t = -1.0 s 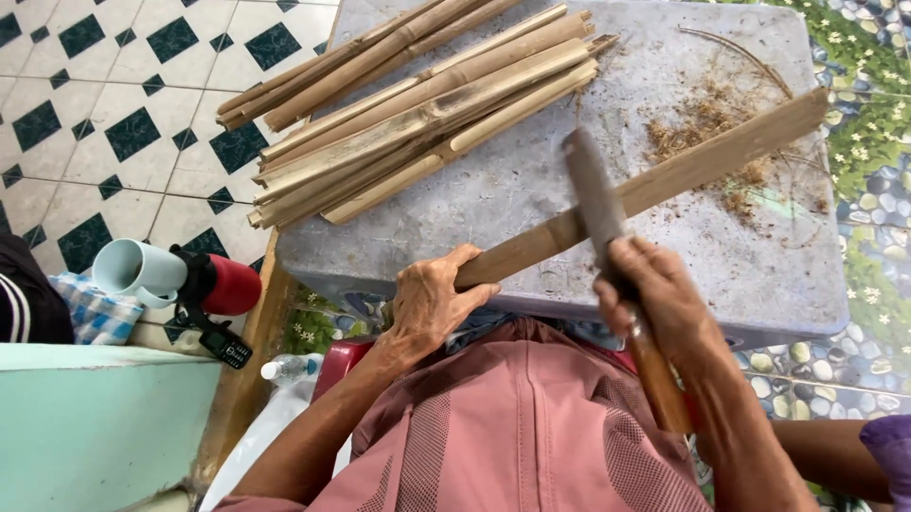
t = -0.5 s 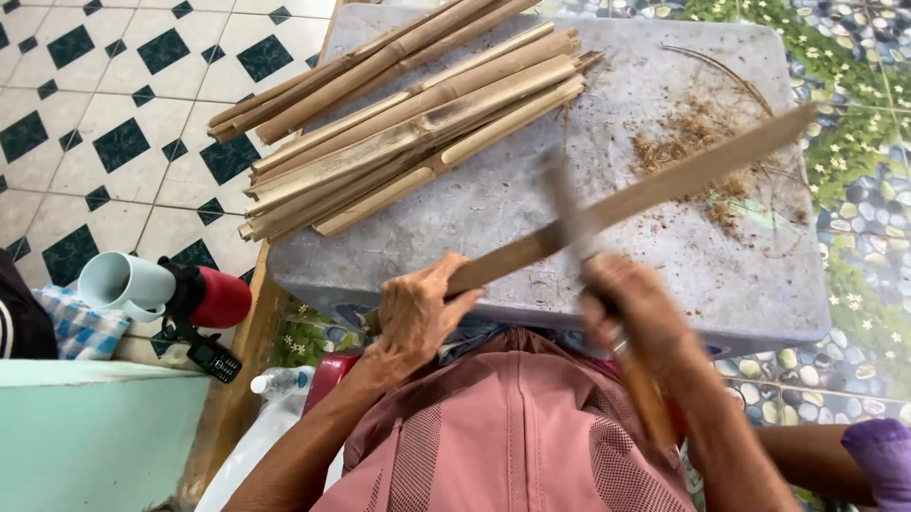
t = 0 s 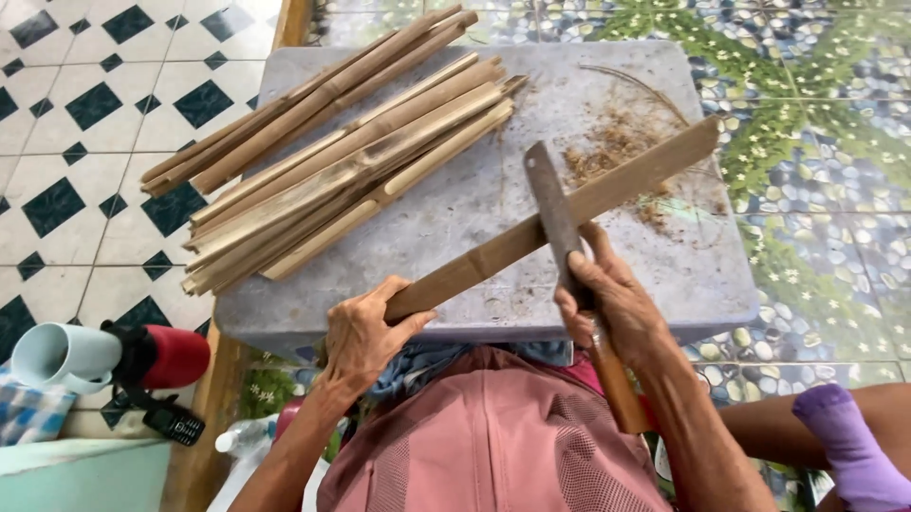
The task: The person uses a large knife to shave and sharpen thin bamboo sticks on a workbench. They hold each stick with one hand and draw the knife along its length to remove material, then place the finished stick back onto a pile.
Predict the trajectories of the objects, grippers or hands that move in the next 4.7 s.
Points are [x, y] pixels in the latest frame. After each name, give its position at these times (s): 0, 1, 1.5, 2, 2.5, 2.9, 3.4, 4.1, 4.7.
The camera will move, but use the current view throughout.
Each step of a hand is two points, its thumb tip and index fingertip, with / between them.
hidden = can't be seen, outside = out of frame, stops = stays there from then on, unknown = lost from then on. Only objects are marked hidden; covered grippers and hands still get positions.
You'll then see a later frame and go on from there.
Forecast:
large knife with wooden handle: [579, 282] [625, 266] [587, 280] [603, 265] [588, 250] [586, 250] [589, 261] [590, 266] [541, 305]
flat split bamboo strip: [507, 247] [437, 285] [427, 296] [411, 276] [413, 265] [413, 266] [409, 269] [406, 277] [423, 282]
left hand: [431, 317]/[411, 297] [442, 322]/[423, 294] [427, 331]/[415, 300] [405, 301]/[391, 274] [405, 295]/[392, 255] [414, 292]/[389, 257] [410, 294]/[392, 263] [412, 295]/[391, 266] [418, 314]/[404, 283]
right hand: [572, 257]/[570, 219] [615, 235]/[603, 253] [583, 253]/[569, 281] [604, 235]/[588, 241] [587, 237]/[582, 250] [584, 237]/[580, 245] [591, 242]/[575, 245] [588, 246]/[572, 248] [534, 284]/[521, 294]

